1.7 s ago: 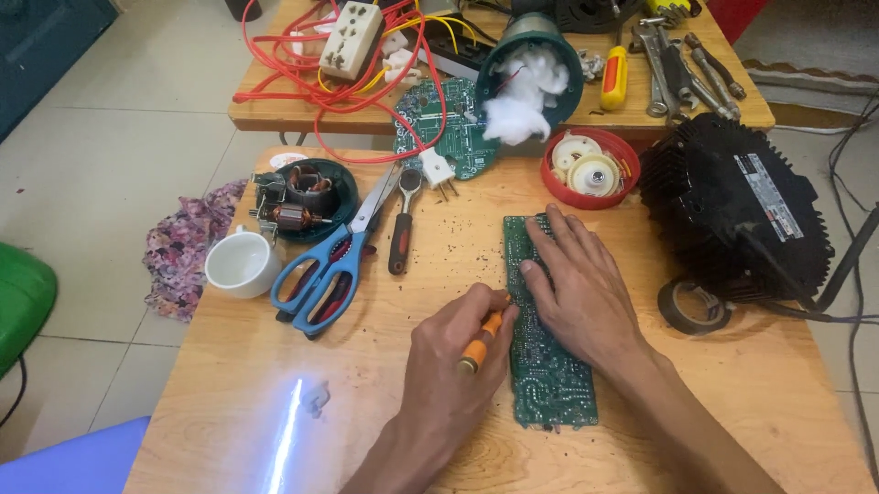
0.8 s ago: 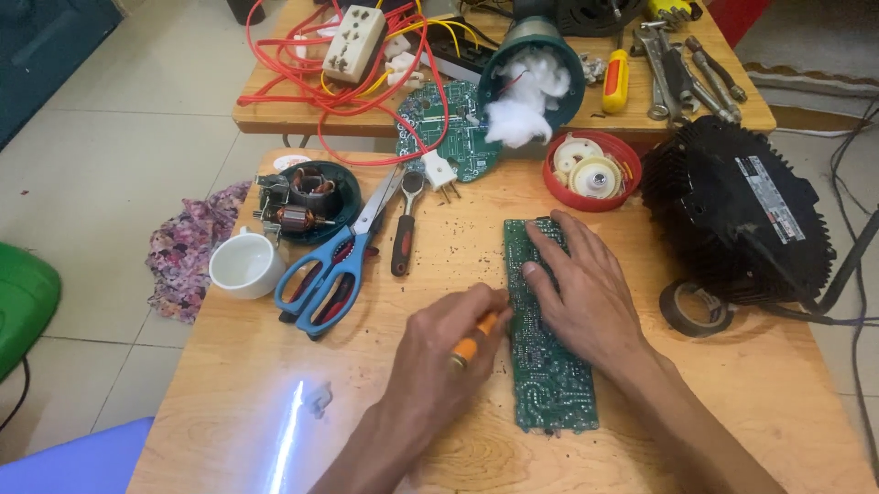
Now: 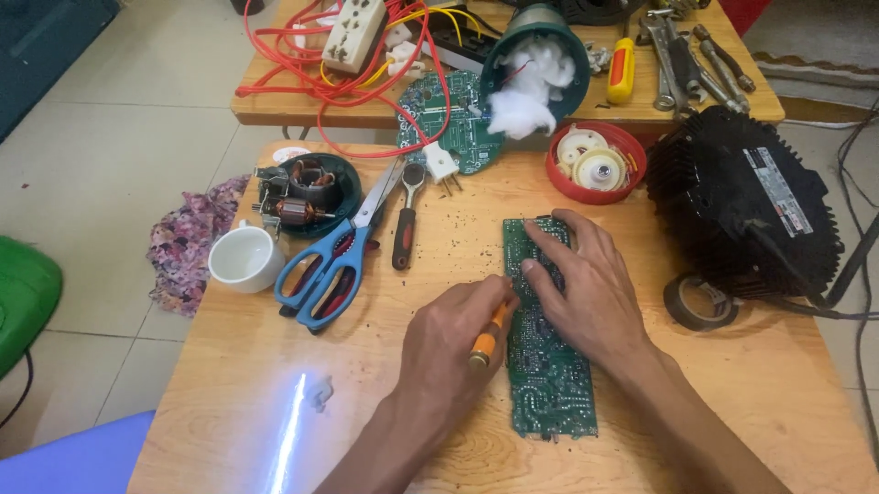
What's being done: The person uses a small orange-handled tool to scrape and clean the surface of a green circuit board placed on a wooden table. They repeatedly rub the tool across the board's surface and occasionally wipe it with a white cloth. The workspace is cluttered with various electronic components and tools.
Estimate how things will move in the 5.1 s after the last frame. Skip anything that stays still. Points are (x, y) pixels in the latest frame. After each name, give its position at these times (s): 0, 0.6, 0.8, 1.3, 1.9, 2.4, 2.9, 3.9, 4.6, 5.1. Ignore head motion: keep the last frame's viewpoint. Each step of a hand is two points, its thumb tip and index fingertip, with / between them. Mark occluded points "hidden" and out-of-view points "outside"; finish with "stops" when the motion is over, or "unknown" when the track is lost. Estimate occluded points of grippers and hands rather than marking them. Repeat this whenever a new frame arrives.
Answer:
rectangular green circuit board: (548, 328) (547, 329) (546, 329) (525, 298) (489, 256) (521, 275) (493, 269) stops
small orange-handled screwdriver: (490, 332) (482, 338) (488, 348) (488, 321) (443, 282) (444, 280) (481, 331) stops
left hand: (508, 303)/(501, 312) (508, 311)/(502, 313) (512, 332)/(515, 328) (513, 301)/(505, 302) (473, 273)/(471, 266) (485, 263)/(479, 260) (516, 312)/(509, 311) (496, 315)/(497, 310) (493, 319)/(496, 309) (494, 311)/(495, 308)
right hand: (530, 262)/(528, 223) (530, 263)/(529, 223) (530, 257)/(530, 218) (536, 258)/(545, 220) (504, 298)/(504, 220) (520, 307)/(570, 294) (510, 309)/(536, 247) (508, 296)/(529, 241) stops

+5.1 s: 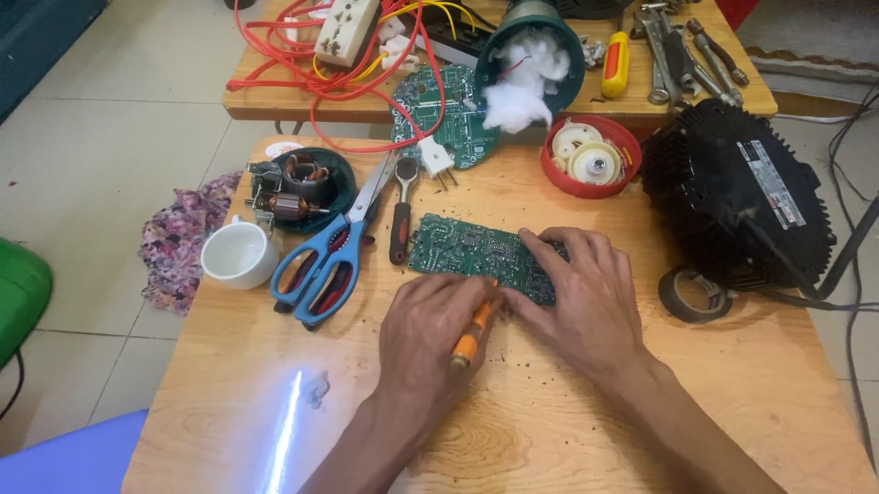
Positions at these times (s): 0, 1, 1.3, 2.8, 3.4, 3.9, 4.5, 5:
small orange-handled screwdriver: (475, 327) (476, 320) (480, 323) (487, 307) (482, 310) (488, 296) (480, 296) (493, 317)
left hand: (490, 304)/(491, 300) (505, 303)/(498, 296) (507, 307)/(504, 304) (496, 298)/(509, 285) (494, 296)/(511, 290) (505, 287)/(516, 273) (506, 286)/(506, 281) (509, 285)/(505, 288)
right hand: (504, 291)/(522, 236) (507, 294)/(523, 236) (505, 293)/(522, 234) (503, 307)/(522, 246) (501, 309)/(523, 246) (503, 306)/(521, 247) (502, 309)/(522, 246) (507, 300)/(521, 245)

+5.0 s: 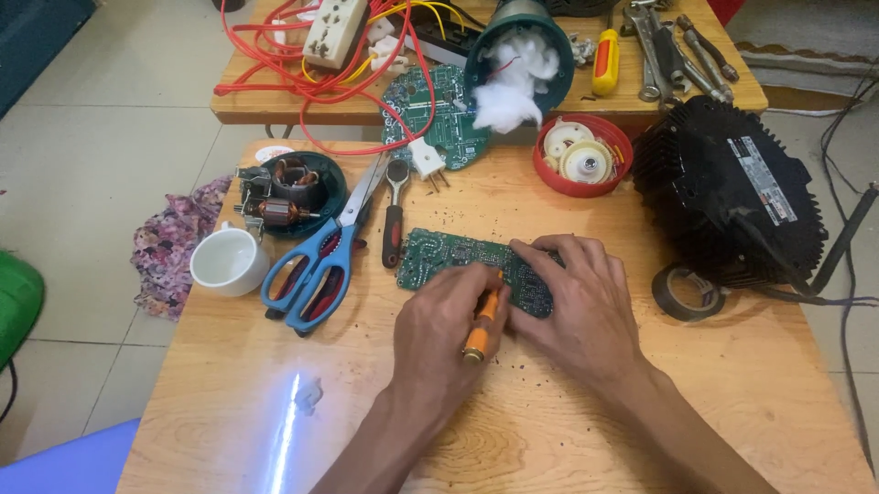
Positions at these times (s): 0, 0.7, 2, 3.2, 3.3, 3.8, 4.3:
small orange-handled screwdriver: (485, 321) (493, 314) (455, 257) (489, 284) (492, 285) (503, 290) (502, 286)
left hand: (501, 289)/(497, 291) (499, 297)/(507, 295) (498, 262)/(492, 259) (529, 276)/(515, 271) (529, 274)/(516, 272) stops
right hand: (500, 303)/(513, 247) (505, 310)/(513, 251) (487, 314)/(532, 235) stops

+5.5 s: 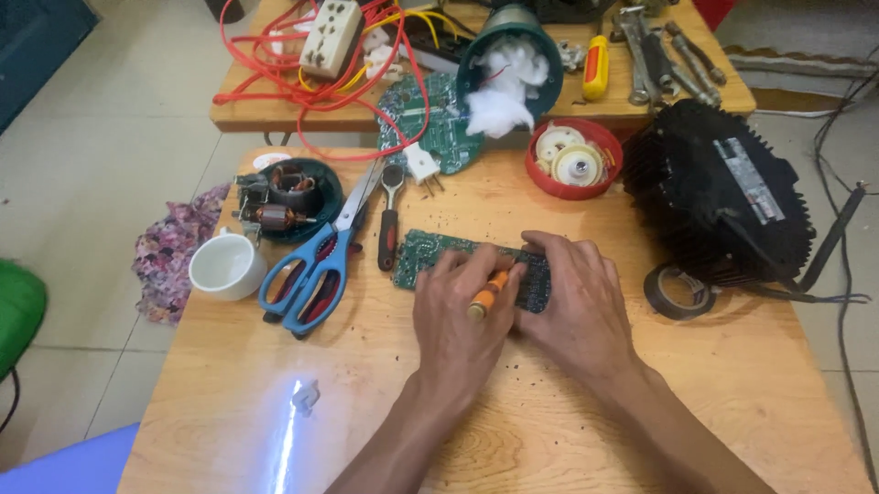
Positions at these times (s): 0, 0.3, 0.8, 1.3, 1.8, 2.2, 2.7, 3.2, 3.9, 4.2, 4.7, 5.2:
rectangular green circuit board: (474, 270) (473, 270) (473, 270) (473, 270) (473, 271) (477, 270) (477, 272) (482, 275) (484, 265) (491, 253) (475, 268) (479, 275)
small orange-handled screwdriver: (492, 288) (497, 289) (498, 297) (498, 304) (473, 285) (468, 271) (450, 260) (511, 245) (450, 270) (402, 265) (441, 310) (460, 303)
left hand: (524, 272)/(515, 272) (524, 272)/(517, 276) (526, 280)/(518, 285) (519, 285)/(516, 289) (504, 283)/(502, 275) (496, 277)/(500, 271) (488, 276)/(492, 265) (503, 267)/(513, 260) (492, 269)/(498, 257) (450, 250)/(452, 234) (480, 297)/(484, 293) (493, 297)/(487, 308)
right hand: (500, 307)/(527, 238) (501, 307)/(526, 238) (499, 307)/(525, 239) (497, 307)/(524, 236) (491, 314)/(523, 233) (487, 318)/(523, 233) (487, 320)/(522, 235) (485, 321)/(518, 241) (498, 309)/(530, 245) (551, 266)/(546, 242) (492, 320)/(517, 302) (522, 308)/(526, 256)

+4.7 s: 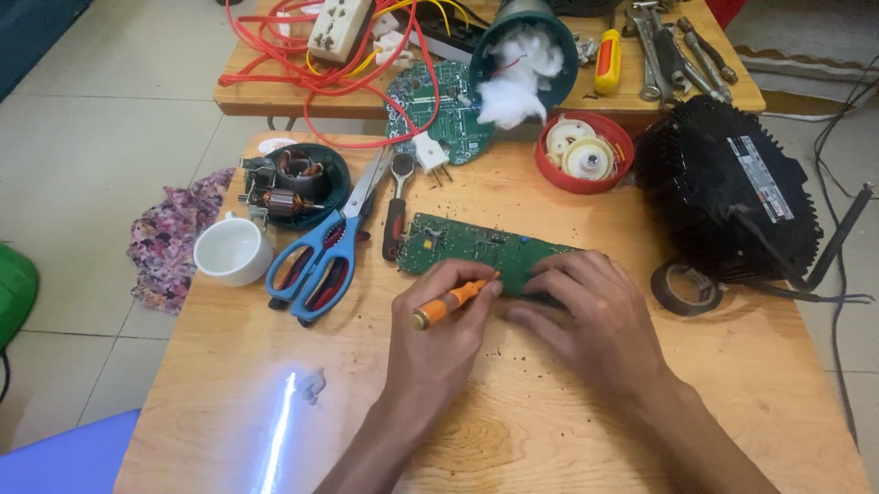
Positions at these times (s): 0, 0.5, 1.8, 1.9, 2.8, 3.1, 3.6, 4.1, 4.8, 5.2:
rectangular green circuit board: (492, 257) (493, 265) (504, 252) (502, 250) (515, 237) stops
small orange-handled screwdriver: (455, 299) (473, 293) (515, 286) (518, 276) (487, 288) (496, 282) (485, 278) (449, 240) (489, 299) (494, 302)
left hand: (495, 287)/(498, 283) (506, 288)/(500, 298) (510, 284)/(510, 284) (499, 300)/(511, 274) (531, 284)/(543, 274) (521, 285)/(547, 264) (499, 283)/(510, 266) (506, 256)/(504, 254) (512, 292)/(516, 285) (519, 301)/(522, 292)
right hand: (504, 311)/(530, 293) (533, 300)/(538, 247) (534, 301)/(544, 257) (531, 304)/(545, 257) (544, 270)/(545, 282) (553, 267)/(537, 263) (552, 267)/(562, 280) (537, 264)/(583, 269) (528, 287)/(559, 235) (528, 288)/(559, 236)

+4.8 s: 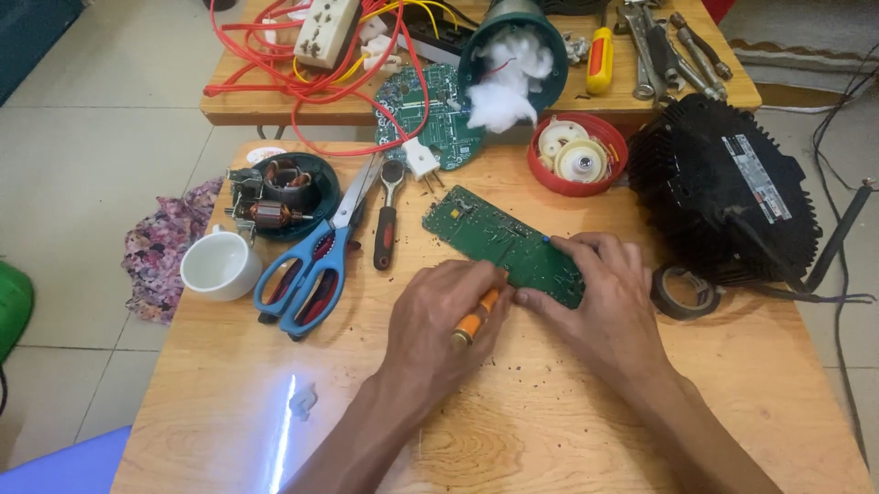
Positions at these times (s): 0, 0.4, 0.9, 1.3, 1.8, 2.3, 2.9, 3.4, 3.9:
rectangular green circuit board: (508, 248) (508, 250) (508, 249) (498, 248) (515, 306) (487, 307) stops
small orange-handled screwdriver: (481, 310) (486, 313) (483, 309) (439, 297) (464, 317) (492, 324) stops
left hand: (504, 302)/(508, 295) (511, 311)/(514, 302) (513, 305)/(507, 301) (467, 271)/(472, 264) (495, 293)/(490, 287) (517, 304)/(503, 308) (512, 295)/(502, 311) (514, 298)/(506, 310) (513, 302)/(500, 318)
right hand: (522, 294)/(552, 240) (522, 296)/(552, 242) (523, 297)/(552, 243) (539, 281)/(548, 252) (541, 222)/(552, 219) (520, 336)/(536, 260) (511, 341)/(530, 267) stops

